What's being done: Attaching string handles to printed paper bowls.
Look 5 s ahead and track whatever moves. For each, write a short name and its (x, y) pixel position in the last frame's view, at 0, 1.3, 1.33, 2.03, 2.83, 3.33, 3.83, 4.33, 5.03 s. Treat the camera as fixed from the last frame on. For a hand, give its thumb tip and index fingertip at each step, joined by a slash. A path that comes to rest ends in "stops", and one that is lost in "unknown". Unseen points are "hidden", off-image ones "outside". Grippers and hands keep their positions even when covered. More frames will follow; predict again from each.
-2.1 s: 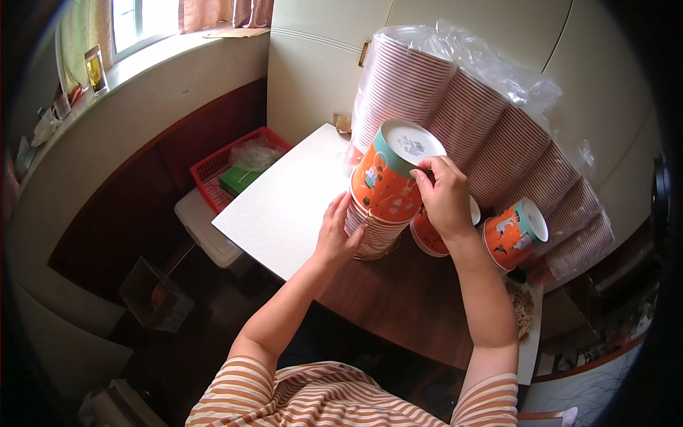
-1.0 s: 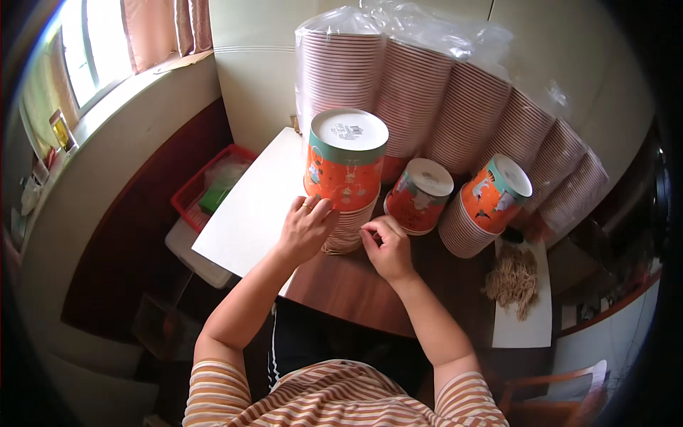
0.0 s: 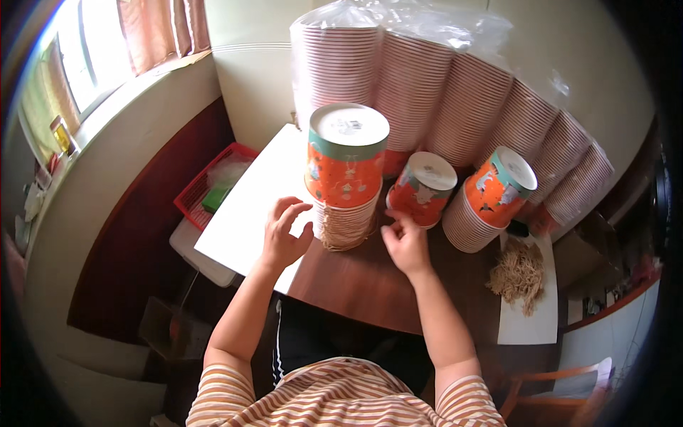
orange printed paper bowl: (423, 187) (423, 187) (423, 187) (417, 191) (422, 211) (437, 248) (448, 242) (508, 247) (428, 275)
short stack of orange paper bowls: (418, 217) (418, 217) (418, 217) (411, 215) (405, 238) (409, 262) (413, 254) (430, 216) (422, 204)
left hand: (308, 223)/(310, 207) (324, 238)/(303, 211) (324, 239)/(304, 211) (314, 248)/(312, 238) (367, 414)/outside (402, 264)/(409, 267) (411, 264)/(409, 265) (406, 238)/(407, 238) (392, 263)/(394, 246)
right hand: (386, 226)/(389, 211) (377, 159)/(373, 140) (378, 157)/(374, 140) (429, 199)/(435, 183) (446, 215)/(449, 208) (467, 248)/(474, 247) (467, 257)/(475, 257) (542, 291)/(538, 279) (433, 321)/(427, 323)

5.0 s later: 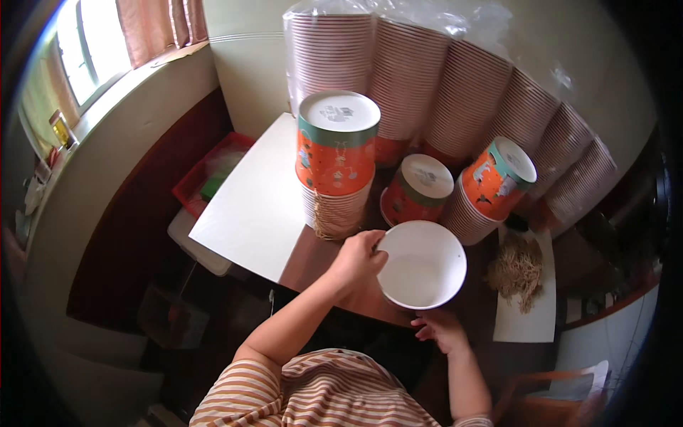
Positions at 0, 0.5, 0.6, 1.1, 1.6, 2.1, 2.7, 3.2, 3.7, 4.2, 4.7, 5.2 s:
piece of twine string: hidden hidden hidden hidden (581, 235) (486, 258) (437, 318) (421, 335) (416, 333) (412, 328) stops
left hand: (382, 252)/(385, 235) (379, 248)/(380, 229) (376, 246)/(376, 227) (350, 263)/(357, 247) (380, 266)/(392, 250) (420, 299)/(427, 291) (426, 322)/(426, 322) (416, 344)/(415, 338) (407, 346)/(407, 342) (399, 348)/(403, 343) outside/(388, 416) outside/(481, 420)
right hand: (426, 313)/(420, 314) (499, 286)/(501, 289) (503, 278)/(505, 282) (526, 254)/(524, 255) (638, 182)/(633, 175) (496, 277)/(489, 272) (445, 319)/(448, 313) (417, 341)/(427, 332) (418, 342)/(421, 340) (412, 343)/(418, 339) (425, 331)/(429, 328) (422, 331)/(427, 328)

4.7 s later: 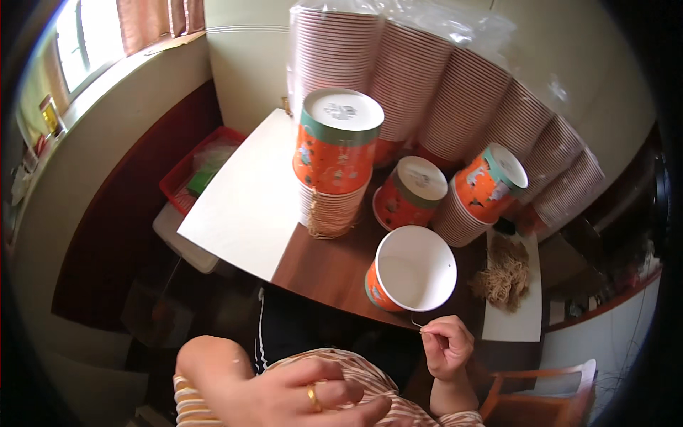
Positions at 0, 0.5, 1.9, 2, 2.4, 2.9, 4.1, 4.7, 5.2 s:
left hand: outside/(406, 413) outside/(493, 411) outside outside/(308, 422) (321, 256)/(306, 258) (318, 193)/(308, 193) (309, 210)/(304, 201) (321, 201)/(307, 194) (288, 234)/(285, 231)
right hand: (424, 331)/(428, 328) (422, 331)/(427, 328) (421, 321)/(426, 320) (422, 322)/(427, 321) (421, 322)/(425, 321) (423, 321)/(426, 320) (422, 322)/(426, 321) (420, 318)/(425, 317) (427, 317)/(430, 314)

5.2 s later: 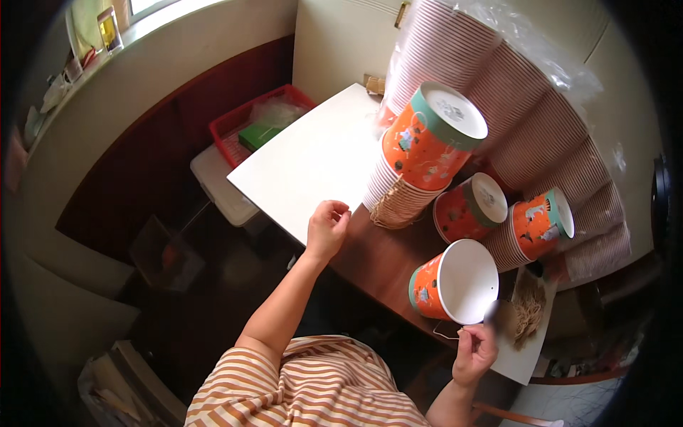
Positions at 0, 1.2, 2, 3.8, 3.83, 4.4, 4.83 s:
left hand: (347, 212)/(344, 208) (369, 212)/(364, 206) (355, 216)/(353, 209) (392, 193)/(385, 186) stops

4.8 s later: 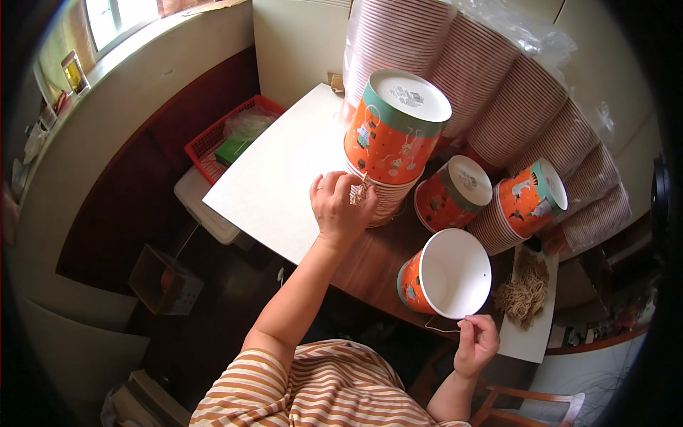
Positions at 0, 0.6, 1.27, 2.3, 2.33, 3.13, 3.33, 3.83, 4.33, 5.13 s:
piece of twine string: (439, 329) (440, 329) (439, 329) (438, 330) (438, 329) (438, 330) (437, 330) (439, 330) (442, 330) (466, 330)
left hand: (367, 188)/(357, 183) (365, 184)/(359, 182) (353, 191)/(346, 185) (356, 192)/(351, 184) (356, 196)/(351, 186) (364, 191)/(359, 184) (359, 193)/(355, 190) (376, 230)/(384, 211) (376, 232)/(374, 225) (331, 242)/(332, 239)

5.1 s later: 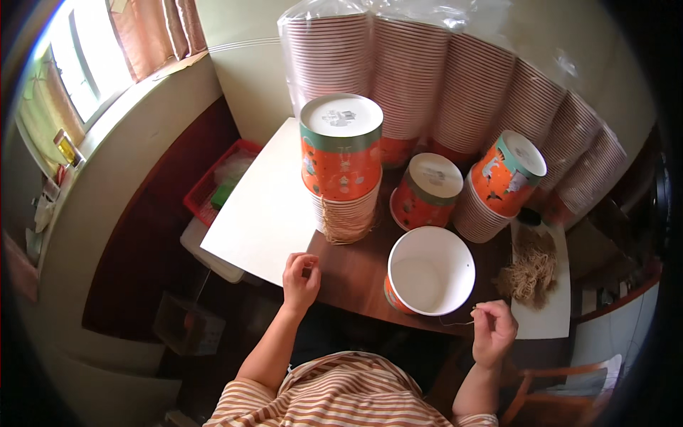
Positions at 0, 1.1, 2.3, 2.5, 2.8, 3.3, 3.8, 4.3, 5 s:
orange printed paper bowl: (429, 271) (429, 271) (428, 266) (429, 268) (416, 305) (401, 314) (397, 316) (411, 302) (410, 300)
piece of twine string: (455, 323) (404, 288) (408, 278) (400, 292) (433, 274) (426, 285) (423, 285) (423, 269) (392, 269)
left hand: (316, 263)/(315, 260) (385, 305)/(381, 291) (397, 288)/(392, 268) (398, 283)/(392, 267) (381, 274)/(381, 269) (381, 274)/(379, 276) (384, 271)/(373, 273) (382, 276)/(375, 269) (372, 267)/(377, 264)
right hand: (478, 309)/(481, 306) (410, 287)/(411, 288) (420, 283)/(419, 282) (405, 303)/(405, 302) (438, 276)/(440, 272) (433, 285)/(438, 284) (432, 286)/(434, 285) (430, 269)/(433, 267) (402, 270)/(404, 273)

